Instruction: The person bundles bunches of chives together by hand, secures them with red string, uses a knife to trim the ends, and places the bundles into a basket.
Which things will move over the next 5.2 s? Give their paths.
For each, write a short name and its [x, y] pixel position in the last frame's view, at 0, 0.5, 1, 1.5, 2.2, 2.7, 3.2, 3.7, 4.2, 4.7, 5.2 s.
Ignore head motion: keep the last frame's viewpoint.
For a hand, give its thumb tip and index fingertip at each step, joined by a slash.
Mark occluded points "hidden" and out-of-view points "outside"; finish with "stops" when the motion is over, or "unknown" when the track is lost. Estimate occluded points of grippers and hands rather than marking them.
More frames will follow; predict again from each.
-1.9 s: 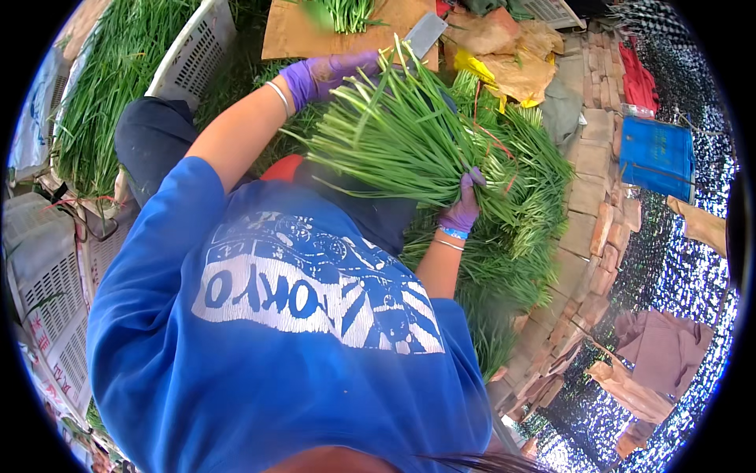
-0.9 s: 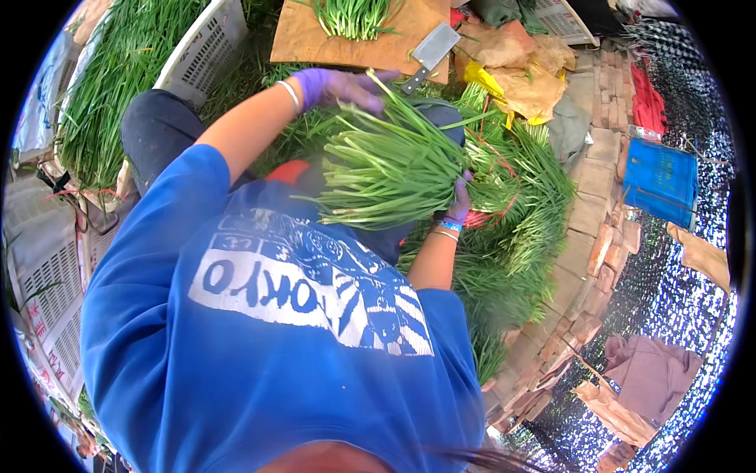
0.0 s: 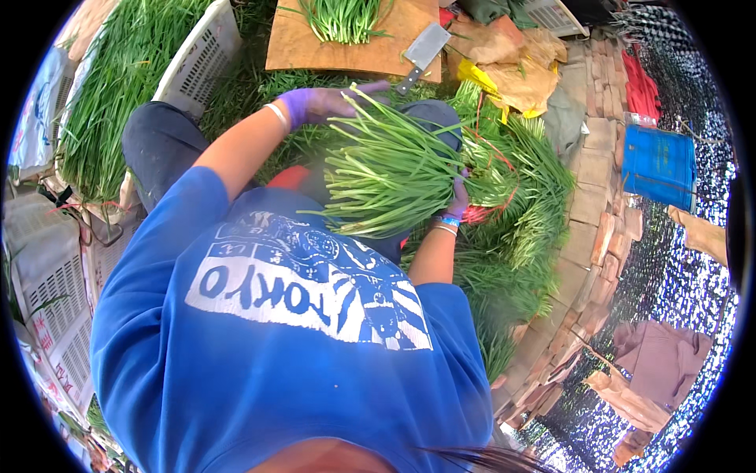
bunch of green chives: [399, 169] [401, 175] [394, 172] [404, 180] [408, 184] [407, 184] [585, 96] [186, 38] [92, 155] [99, 160] [99, 160]
bunch of green chives: [341, 19] [341, 19] [341, 19] [341, 19] [341, 19] [341, 19] [341, 19] [341, 19] [341, 19] [341, 19] outside
left hand: [360, 114]/[391, 97] [283, 118]/[299, 135] [377, 126]/[375, 123] [246, 132]/[244, 134] [342, 156]/[344, 170] [268, 132]/[283, 139] [387, 65]/outside [162, 13]/outside [70, 142]/[77, 136] [71, 115]/[60, 111] [372, 5]/outside
right hand: [456, 176]/[459, 169] [461, 187]/[463, 176] [458, 171]/[458, 162] [463, 185]/[456, 171] [464, 183]/[460, 167] [464, 180]/[459, 170] [594, 70]/[585, 38] unknown

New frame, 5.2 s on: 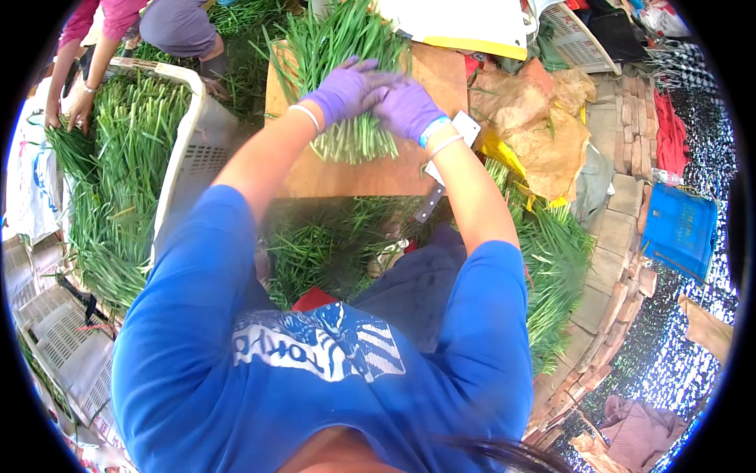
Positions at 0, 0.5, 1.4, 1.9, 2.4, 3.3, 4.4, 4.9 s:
bunch of green chives: [340, 73] [351, 92] [343, 95] [344, 88] [340, 161] [344, 177] [344, 176] [338, 165]
left hand: [383, 94]/[397, 78] [389, 99]/[398, 91] [389, 92]/[397, 73] [316, 78]/[283, 91] [322, 160]/[327, 157] [329, 179]/[320, 154] [330, 203]/[322, 197] [277, 295]/[280, 275]
right hand: [387, 117]/[384, 114] [392, 241]/[385, 235] [406, 151]/[400, 137] [394, 71]/[387, 92] [331, 196]/[332, 180] [335, 184]/[347, 164] [335, 185]/[348, 166] [325, 177]/[351, 155]

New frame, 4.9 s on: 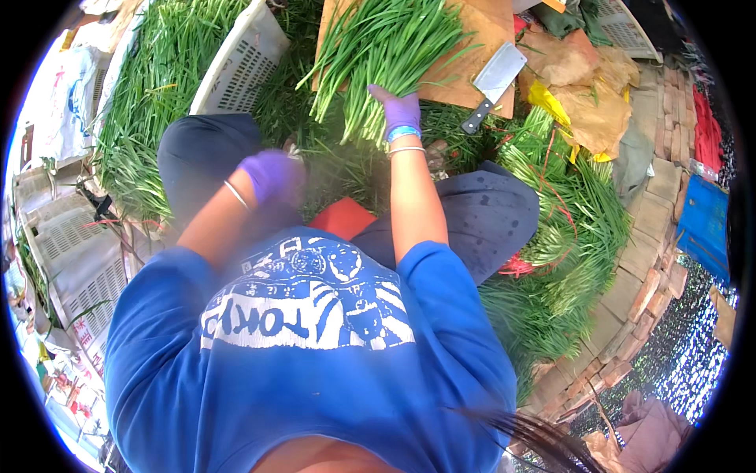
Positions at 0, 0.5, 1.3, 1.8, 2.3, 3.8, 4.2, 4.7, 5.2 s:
bunch of green chives: [387, 53] [389, 59] [382, 16] outside outside [404, 39] [406, 24] [415, 30] [389, 44]
left hand: [305, 197]/[312, 180] [357, 69]/[315, 49] [374, 34]/[378, 20] [379, 21]/outside [386, 63]/[390, 47] [379, 64]/[354, 27] [393, 98]/[408, 83] [391, 89]/[396, 84] [353, 163]/[362, 153]
right hand: [371, 89]/[398, 77] [382, 98]/[413, 86] [397, 41]/[407, 20] [405, 32]/[411, 1] [386, 84]/[393, 59] [427, 96]/[420, 91] [425, 80]/[420, 81] [414, 72]/[404, 66] [414, 69]/[402, 67]

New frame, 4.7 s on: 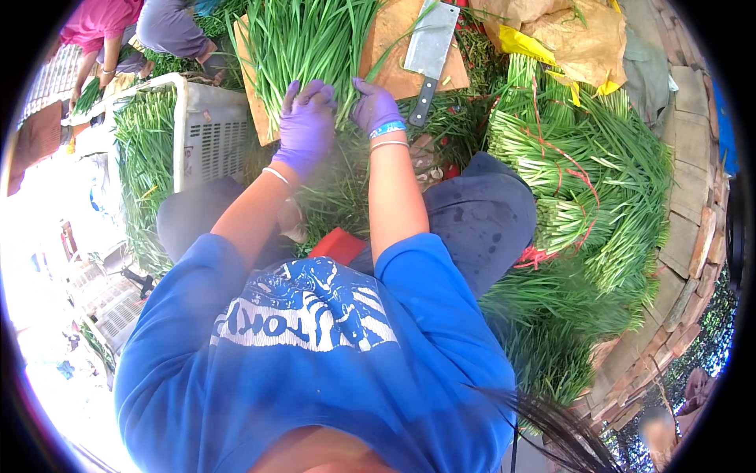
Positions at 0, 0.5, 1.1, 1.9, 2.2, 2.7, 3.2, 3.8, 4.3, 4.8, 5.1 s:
bunch of green chives: [310, 50] [305, 70] [311, 65] [303, 60] [299, 70] [304, 66] stops
left hand: [331, 111]/[334, 103] [321, 197]/[327, 184] [326, 151]/[321, 149] [343, 98]/[335, 100] [335, 186]/[334, 181] [339, 128]/[340, 114] [313, 137]/[305, 139] [318, 226]/[320, 212] [338, 222]/[337, 212] [352, 236]/[353, 223] [351, 237]/[352, 224]
right hand: [359, 79]/[347, 76] [358, 75]/[348, 77] [355, 76]/[345, 76] [348, 72]/[339, 80] [338, 79]/[339, 92] [343, 77]/[343, 85] [338, 78]/[337, 84] [361, 102]/[359, 103] [382, 160]/[390, 156] [384, 92]/[392, 78] [390, 87]/[396, 88]

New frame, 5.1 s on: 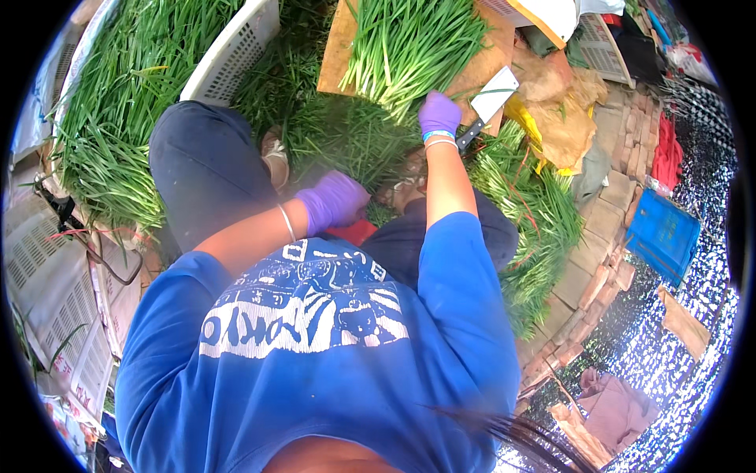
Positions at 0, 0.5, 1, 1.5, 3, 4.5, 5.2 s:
left hand: [360, 215]/[359, 203] [353, 212]/[355, 198] [352, 209]/[352, 196] [379, 90]/[381, 72] [322, 44]/[310, 39] [393, 47]/[368, 49] [301, 68]/[282, 40]
right hand: [430, 100]/[431, 102] [425, 100]/[428, 98] [450, 102]/[451, 104] [428, 116]/[426, 94] [439, 64]/[463, 55] [480, 284]/[480, 280] [445, 236]/[444, 236]

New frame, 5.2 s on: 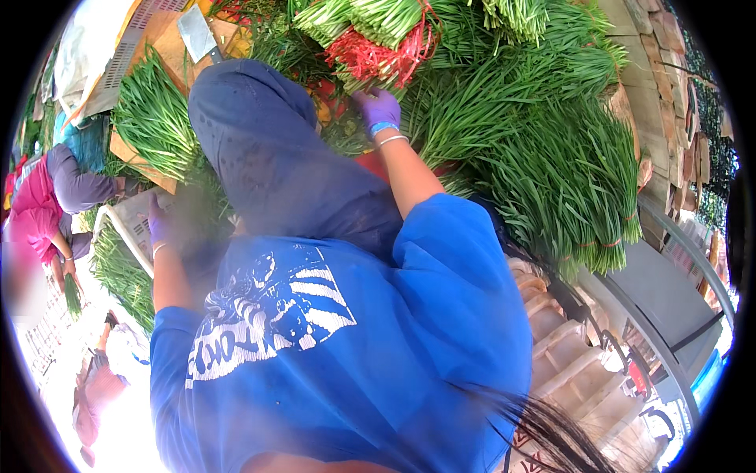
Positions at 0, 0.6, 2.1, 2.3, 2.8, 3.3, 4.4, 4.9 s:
piece of red string: hidden hidden hidden hidden [353, 76] [241, 118] [195, 202] [236, 174]
left hand: [162, 199]/[152, 200] [170, 210]/[167, 201] [196, 223]/[196, 218] [197, 223]/[197, 220] [199, 228]/[200, 226] [167, 208]/[169, 195] [210, 246]/[209, 243] [209, 214]/[210, 213]
right hand: [357, 96]/[372, 93] [343, 69]/[340, 76] [349, 81]/[345, 81] [340, 88]/[336, 90] [355, 74]/[355, 77] [239, 129]/[227, 126] [184, 162]/[184, 170] [266, 128]/[263, 129]

